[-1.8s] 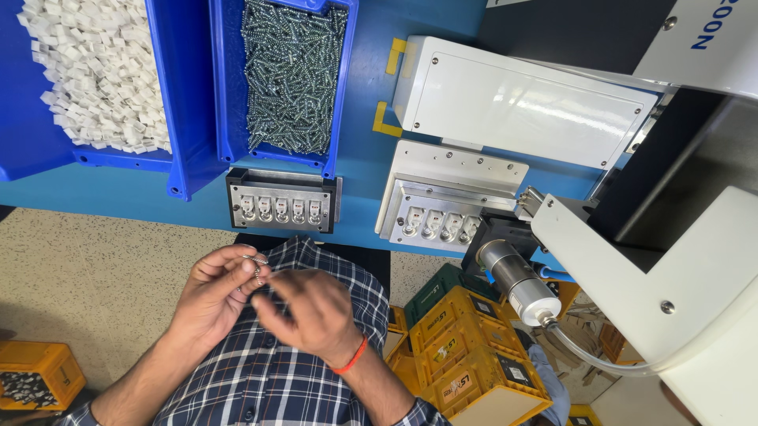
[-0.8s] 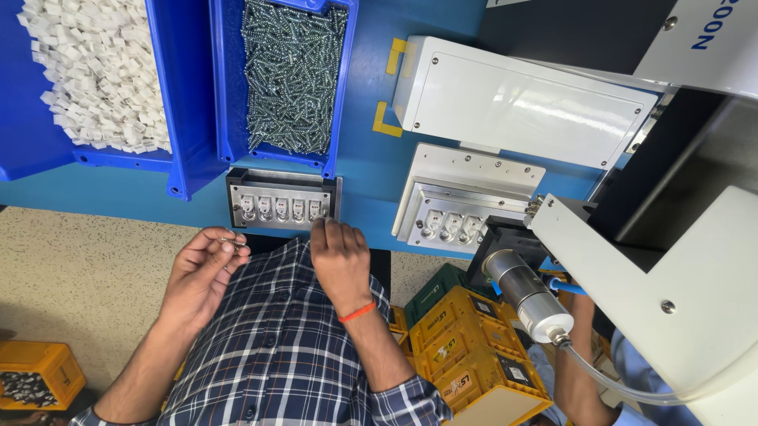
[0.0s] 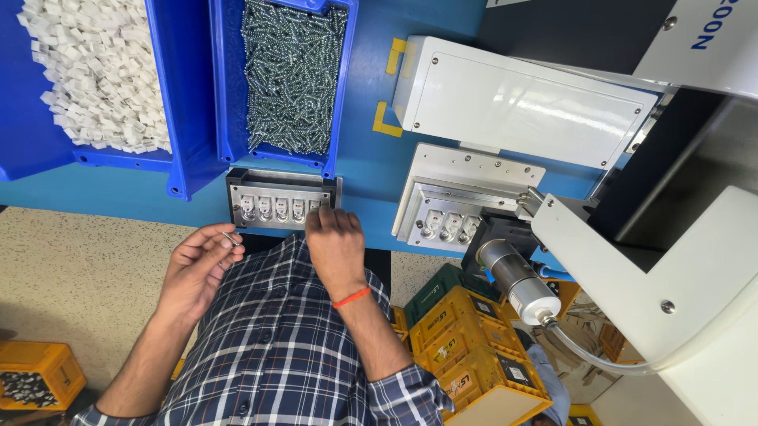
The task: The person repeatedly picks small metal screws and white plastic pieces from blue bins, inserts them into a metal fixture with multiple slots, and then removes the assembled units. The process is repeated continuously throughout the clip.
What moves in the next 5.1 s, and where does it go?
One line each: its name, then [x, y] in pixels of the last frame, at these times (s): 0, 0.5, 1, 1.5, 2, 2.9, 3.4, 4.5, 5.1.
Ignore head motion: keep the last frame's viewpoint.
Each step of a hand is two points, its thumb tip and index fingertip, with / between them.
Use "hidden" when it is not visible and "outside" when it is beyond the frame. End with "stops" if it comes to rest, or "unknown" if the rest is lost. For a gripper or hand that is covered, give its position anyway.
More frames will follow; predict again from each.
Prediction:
bunch of small metal screws: [230, 239] [270, 250] [254, 240] [256, 239] [254, 232] [248, 243] [245, 245] hidden hidden
left hand: [225, 243]/[232, 227] [267, 251]/[278, 245] [252, 239]/[263, 235] [249, 236]/[259, 236] [246, 228]/[259, 237] [241, 232]/[258, 225] [249, 253]/[231, 200] [216, 241]/[209, 217] [230, 241]/[236, 220]
right hand: [321, 227]/[318, 220] [282, 258]/[279, 249] [302, 224]/[299, 212] [306, 225]/[303, 211] [306, 223]/[302, 209] [285, 232]/[281, 220] [259, 248]/[254, 236] [284, 144]/[289, 131] [261, 167]/[258, 148]

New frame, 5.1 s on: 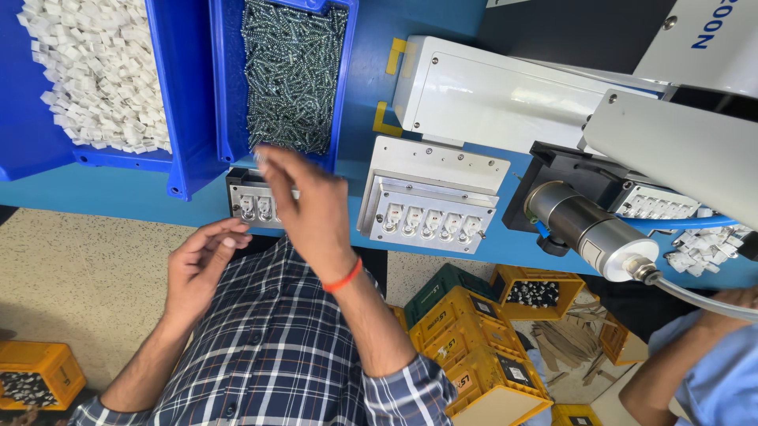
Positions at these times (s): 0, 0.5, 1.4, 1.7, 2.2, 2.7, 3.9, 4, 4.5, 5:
bunch of small metal screws: hidden [243, 265] [151, 247] hidden hidden hidden hidden hidden hidden hidden
handful of white plastic pieces: hidden hidden hidden hidden hidden [138, 93] [215, 268] [217, 268] [231, 252] [226, 256]
left hand: [231, 242]/[237, 221] [243, 271]/[244, 260] [154, 245]/[152, 243] [190, 231]/[180, 223] [172, 106]/[158, 68] [116, 79]/[137, 72] [225, 265]/[231, 275] [229, 265]/[237, 272] [228, 248]/[245, 236] [226, 249]/[246, 234]
right hand: [263, 168]/[261, 149] [256, 265]/[258, 260] [251, 221]/[247, 214] [248, 221]/[243, 210] [284, 268]/[289, 253] [284, 278]/[287, 264] [240, 293]/[227, 278] [244, 293]/[231, 276] [310, 230]/[311, 220] [313, 216]/[315, 207]

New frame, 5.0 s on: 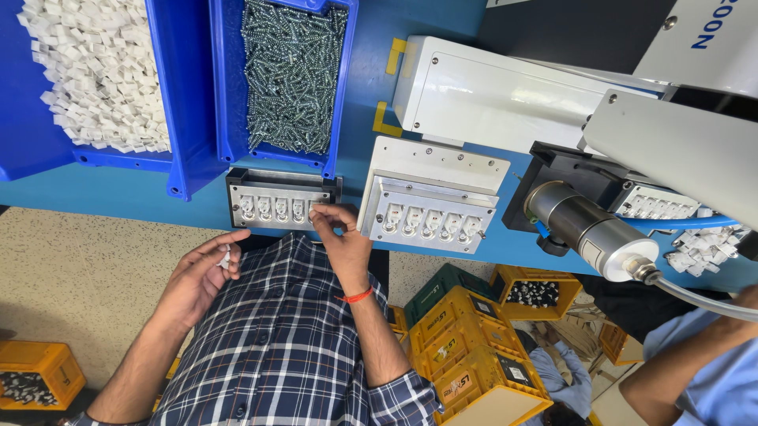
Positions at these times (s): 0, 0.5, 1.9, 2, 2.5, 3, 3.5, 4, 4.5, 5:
handful of white plastic pieces: [225, 257] [231, 252] [241, 245] [239, 246] [236, 241] [242, 238] [230, 242] [229, 236] [230, 237] [217, 240]
left hand: [225, 249]/[245, 234] [233, 247]/[245, 242] [237, 236]/[256, 233] [234, 236]/[252, 236] [237, 241]/[251, 234] [249, 236]/[263, 234] [227, 229]/[244, 226] [222, 232]/[236, 236] [227, 237]/[244, 230] [210, 235]/[226, 235]
right hand: [313, 217]/[315, 207] [314, 214]/[314, 206] [298, 214]/[297, 205] [298, 212]/[297, 206] [299, 208]/[296, 204] [262, 244]/[257, 230] [281, 210]/[277, 203] [269, 213]/[267, 200] [260, 224]/[257, 215] [264, 208]/[261, 203]

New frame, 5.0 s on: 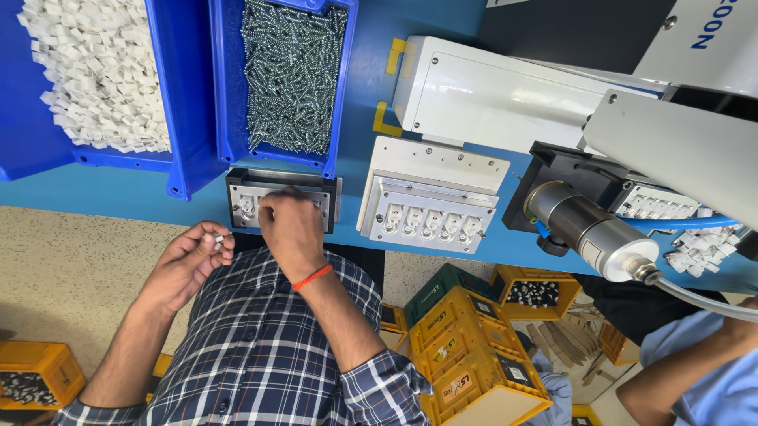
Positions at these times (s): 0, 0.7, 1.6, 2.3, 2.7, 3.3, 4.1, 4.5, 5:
metal five-slot fixture plate: [256, 204] [256, 204] [256, 204] [256, 204] [256, 204] [256, 204] [279, 208] [284, 264] hidden
metal five-slot fixture plate: [431, 221] [431, 221] [431, 221] [431, 221] [431, 221] [431, 221] [431, 221] [431, 221] [453, 227]
handful of assembled white units: hidden hidden hidden hidden [240, 219] [216, 231] hidden hidden hidden
left hand: [210, 235]/[226, 235] [210, 239]/[221, 229] [142, 198]/[143, 195] [245, 220]/[240, 199] [263, 234]/[255, 207] [193, 216]/[212, 227] outside [134, 245]/[84, 233] [425, 224]/[446, 191]
right hand: [263, 208]/[261, 203] [223, 248]/[224, 237] [242, 210]/[239, 206] [258, 214]/[261, 198] [299, 229]/[302, 205] [309, 220]/[308, 204] [250, 224]/[237, 190] [315, 260]/[305, 240] [564, 263]/[581, 249]

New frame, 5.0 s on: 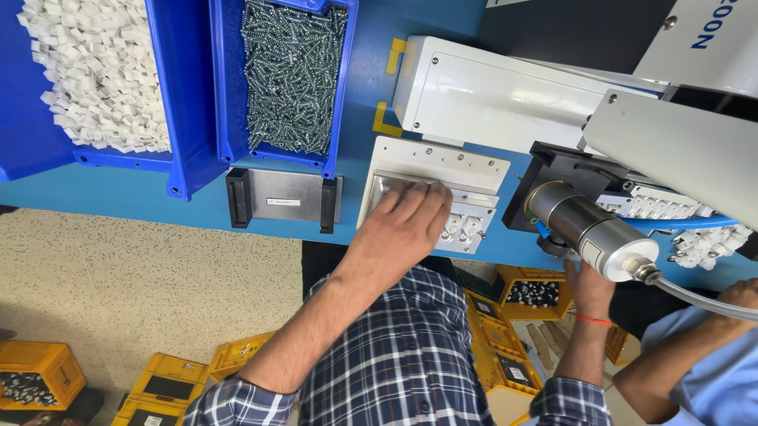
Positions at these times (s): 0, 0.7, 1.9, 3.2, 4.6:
metal five-slot fixture plate: [448, 224] [276, 234] [279, 208] stops
metal five-slot fixture plate: hidden [534, 244] [433, 218] stops
bunch of small metal screws: hidden hidden hidden [281, 105] [269, 252]
left hand: [419, 221]/[440, 188] [276, 253]/[277, 207] [346, 270]/[364, 244] [284, 111]/[278, 102] [267, 245]/[274, 241]
right hand: [561, 259]/[577, 244] [549, 257]/[571, 238] [616, 148]/[647, 133] [423, 287]/[439, 275] [294, 255]/[296, 246]

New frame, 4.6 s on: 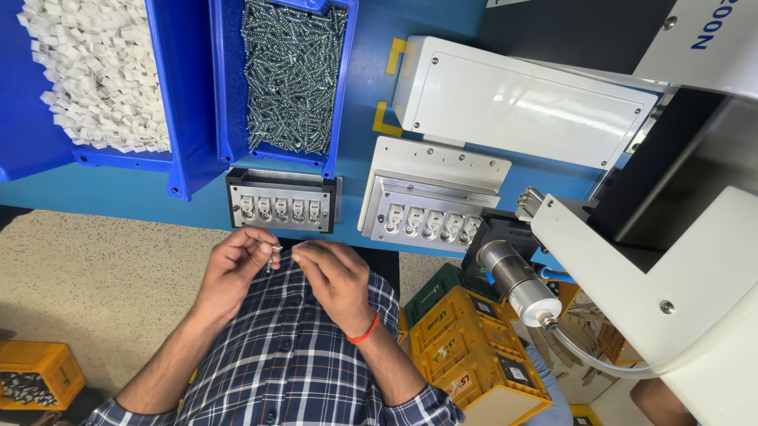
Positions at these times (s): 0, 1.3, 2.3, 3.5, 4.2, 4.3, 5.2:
bunch of small metal screws: [271, 253] [280, 260] [275, 252] [273, 264] [245, 238] [248, 238] [255, 249]
left hand: [269, 246]/[276, 242] [281, 249]/[289, 253] [272, 244]/[280, 240] [279, 249]/[289, 250] [247, 239]/[253, 220] [248, 242]/[253, 220] [246, 243]/[253, 248]
right hand: [296, 256]/[299, 248] [295, 255]/[297, 247] [303, 243]/[302, 237] [291, 250]/[292, 241] [302, 226]/[299, 216] [301, 223]/[299, 215] [262, 266]/[265, 258]

